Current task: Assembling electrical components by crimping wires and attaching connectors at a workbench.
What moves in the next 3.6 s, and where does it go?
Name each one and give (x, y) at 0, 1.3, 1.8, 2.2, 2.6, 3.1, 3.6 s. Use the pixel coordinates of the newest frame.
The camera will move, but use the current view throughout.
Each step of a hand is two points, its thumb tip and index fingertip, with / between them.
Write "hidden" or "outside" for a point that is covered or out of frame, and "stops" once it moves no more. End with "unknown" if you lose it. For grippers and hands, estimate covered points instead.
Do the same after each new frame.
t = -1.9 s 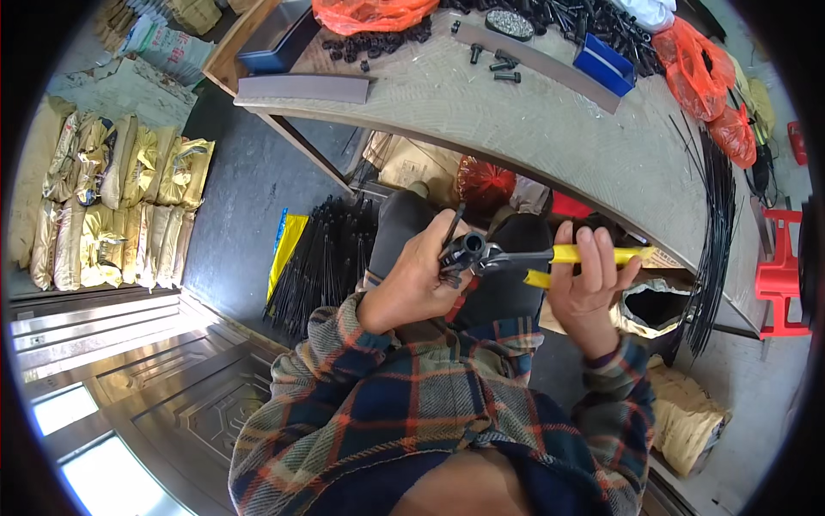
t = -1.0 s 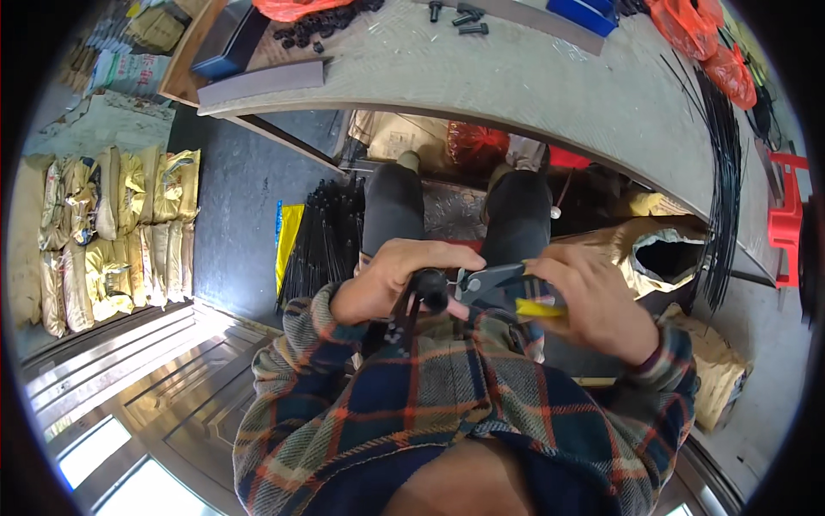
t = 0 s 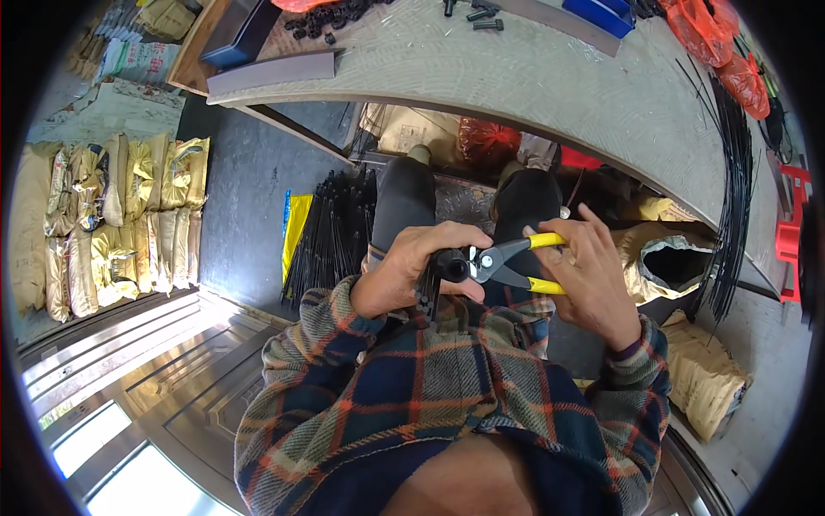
yellow-handled end-cutting pliers: (523, 263) (494, 203) (470, 208) (480, 200) (474, 220) (487, 278) (482, 248)
black umbrella rib bundle with runner: (442, 271) (364, 237) (369, 230) (348, 228) (352, 227) (372, 254) (364, 242)
left hand: (477, 313)/(486, 244) (428, 232)/(374, 143) (424, 228)/(367, 148) (408, 228)/(373, 145) (413, 229)/(377, 148) (422, 298)/(441, 232) (423, 285)/(430, 217)
right hand: (557, 270)/(542, 244) (440, 265)/(449, 214) (444, 229)/(456, 217) (493, 207)/(487, 180) (481, 218)/(470, 202) (520, 327)/(479, 267) (513, 270)/(502, 230)

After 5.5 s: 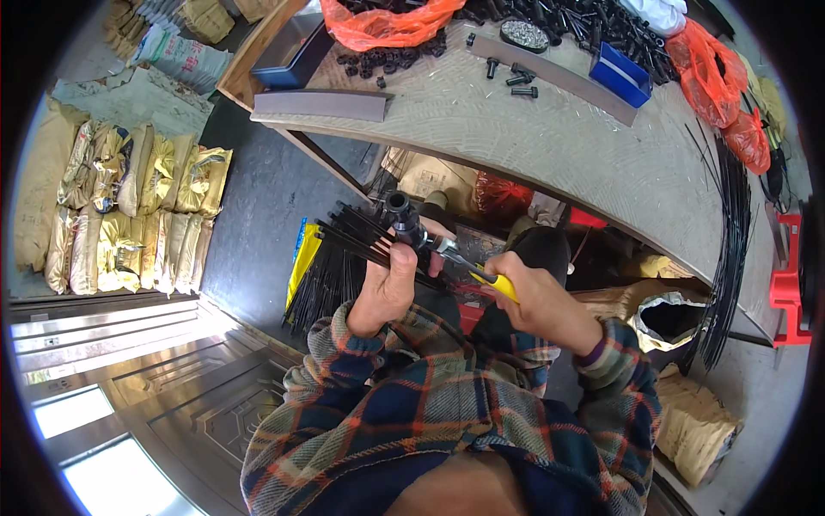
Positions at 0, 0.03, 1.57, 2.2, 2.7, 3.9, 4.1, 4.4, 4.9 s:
yellow-handled end-cutting pliers: (480, 271) (484, 268) (549, 39) (527, 265) (535, 262) (514, 267) (504, 274) (510, 291) (508, 290)
black umbrella rib bundle with runner: (389, 228) (394, 227) (392, 214) (433, 304) (436, 314) (404, 279) (409, 276) (394, 270) (405, 284)
left hand: (397, 249)/(442, 238) (401, 247)/(445, 236) (397, 210)/(431, 202) (436, 315)/(467, 272) (451, 326)/(467, 282) (412, 294)/(444, 250) (424, 288)/(450, 242) (398, 286)/(450, 256) (417, 296)/(453, 274)
right hand: (487, 295)/(495, 271) (485, 293)/(495, 269) (525, 71)/(529, 79) (462, 308)/(474, 286) (457, 319)/(473, 297) (548, 266)/(532, 232) (534, 285)/(528, 265) (532, 313)/(518, 294) (525, 322)/(521, 294)

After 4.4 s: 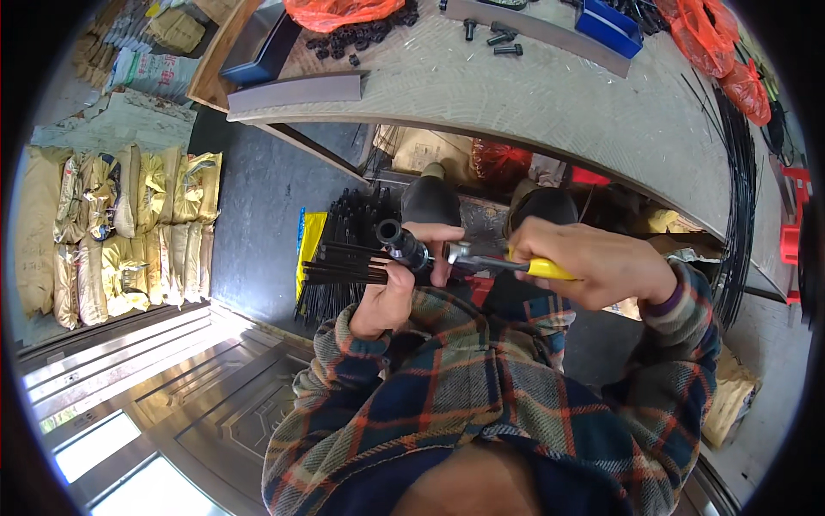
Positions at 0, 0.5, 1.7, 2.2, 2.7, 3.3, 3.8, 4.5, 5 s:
yellow-handled end-cutting pliers: (518, 263) (516, 263) (601, 112) stops
black umbrella rib bundle with runner: (389, 253) (403, 267) (492, 227) (475, 241) (438, 226) (503, 175) (538, 189) (532, 192) (517, 193)
round black plastic notch cap: hidden hidden hidden hidden hidden (520, 136) (558, 179) (553, 189) (531, 193)
left hand: (393, 272)/(450, 230) (416, 280)/(455, 250) (492, 251)/(495, 209) (488, 254)/(488, 232) (470, 244)/(483, 227) (526, 195)/(521, 162) (565, 202)/(560, 174) (539, 215)/(541, 184) (528, 213)/(524, 177)
right hand: (544, 285)/(527, 266) (537, 296)/(530, 265) (461, 247)/(462, 241) (471, 257)/(500, 244) (377, 61)/(356, 60) (536, 150)/(516, 119) (569, 217)/(574, 171) (570, 192)/(563, 174) (542, 200)/(545, 177)

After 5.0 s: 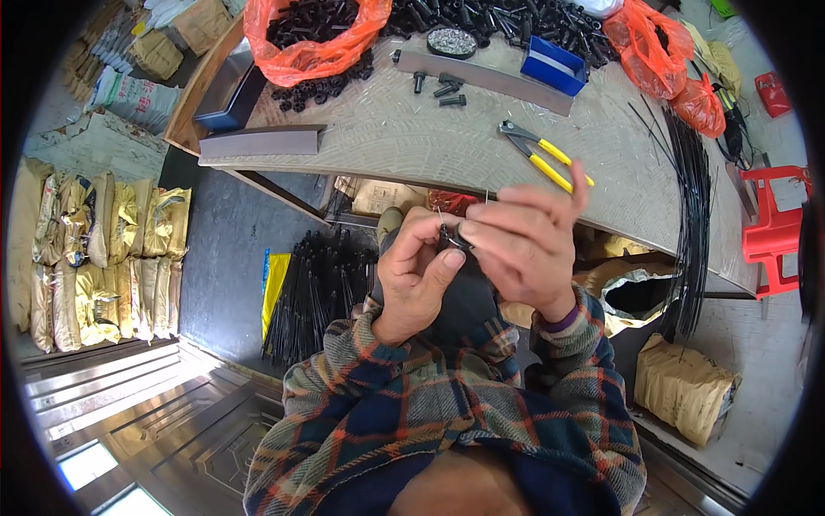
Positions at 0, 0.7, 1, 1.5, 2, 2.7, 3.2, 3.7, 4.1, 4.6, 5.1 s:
yellow-handled end-cutting pliers: (539, 152) (539, 152) (539, 152) (539, 152) (539, 152) (539, 152) (539, 152) (540, 151) (481, 251) (485, 259) (481, 280)
black umbrella rib bundle with runner: (449, 240) (450, 280) (416, 312) (410, 295) (413, 297) (392, 317) (406, 326) (382, 302) (387, 297) (391, 293) (395, 300)
round black plastic notch cap: (459, 240) (421, 274) (402, 312) (382, 302) (389, 281) (377, 313) (396, 321) (381, 291) (385, 286) (388, 283) (392, 291)
left hand: (459, 257)/(455, 225) (415, 291)/(419, 267) (394, 318)/(412, 300) (376, 310)/(375, 293) (383, 293)/(382, 267) (399, 326)/(390, 292) (426, 353)/(417, 312) (362, 310)/(414, 286) (366, 309)/(410, 297) (365, 292)/(414, 276) (394, 314)/(417, 257)
right hand: (471, 245)/(469, 226) (417, 302)/(436, 282) (417, 333)/(431, 306) (397, 319)/(407, 284) (398, 293)/(407, 269) (399, 305)/(396, 291) (416, 316)/(402, 302) (547, 167)/(563, 162) (502, 236)/(473, 214) (500, 230)/(462, 224) (497, 283)/(498, 267)

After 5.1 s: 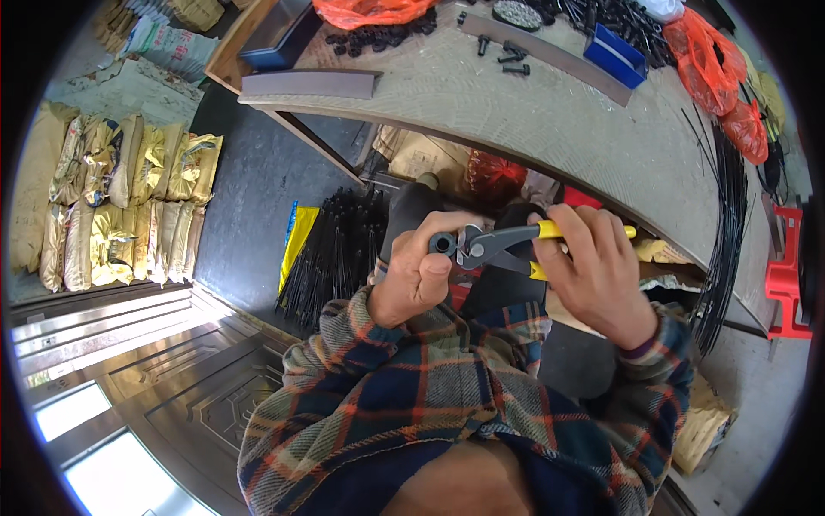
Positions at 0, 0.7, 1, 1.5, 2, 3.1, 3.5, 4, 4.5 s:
yellow-handled end-cutting pliers: (534, 248) (543, 262) (544, 299) (539, 320) (530, 262) outside outside (548, 55) (559, 175)
black umbrella rib bundle with runner: (445, 254) (463, 280) (472, 291) (472, 298) (459, 269) (441, 233) (436, 218) (424, 211) (475, 247)
round black plastic notch cap: (442, 244) (458, 276) (468, 285) (471, 293) (455, 263) (442, 227) (436, 213) (425, 205) (476, 238)
left hand: (446, 266)/(470, 214) (491, 326)/(499, 251) (488, 339)/(518, 267) (480, 340)/(520, 281) (486, 313)/(491, 243) (433, 231)/(470, 214) (425, 216)/(465, 204) (411, 199)/(455, 196) (460, 236)/(501, 229)
right hand: (548, 254)/(554, 236) (577, 262)/(563, 226) (568, 326)/(555, 298) (562, 345)/(543, 302) (552, 275)/(543, 240) (526, 17)/(534, 13) (530, 11)/(535, 6) (515, 94)/(516, 88) (512, 229)/(506, 220)

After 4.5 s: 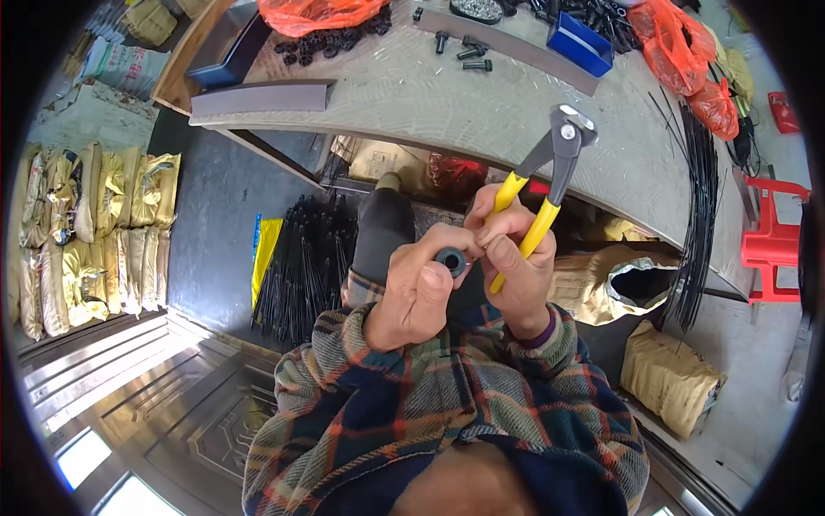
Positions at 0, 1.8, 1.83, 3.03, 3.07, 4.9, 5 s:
yellow-handled end-cutting pliers: (535, 191) (510, 251) (508, 253) (495, 249) (494, 250) (600, 134) (612, 136)
black umbrella rib bundle with runner: (450, 271) (437, 296) (437, 294) (404, 268) (403, 269) (151, 404) (263, 251)
round black plastic notch cap: (450, 262) (434, 286) (433, 284) (401, 260) (400, 260) (141, 417) hidden
left hand: (434, 268)/(474, 245) (423, 300)/(454, 262) (426, 298)/(454, 262) (380, 271)/(431, 243) (379, 271)/(430, 242) (164, 424)/(150, 358) (255, 254)/(254, 227)
right hand: (486, 247)/(479, 237) (450, 292)/(458, 277) (449, 291)/(457, 278) (538, 235)/(511, 195) (539, 236)/(512, 195) (609, 153)/(613, 130) (637, 168)/(644, 145)

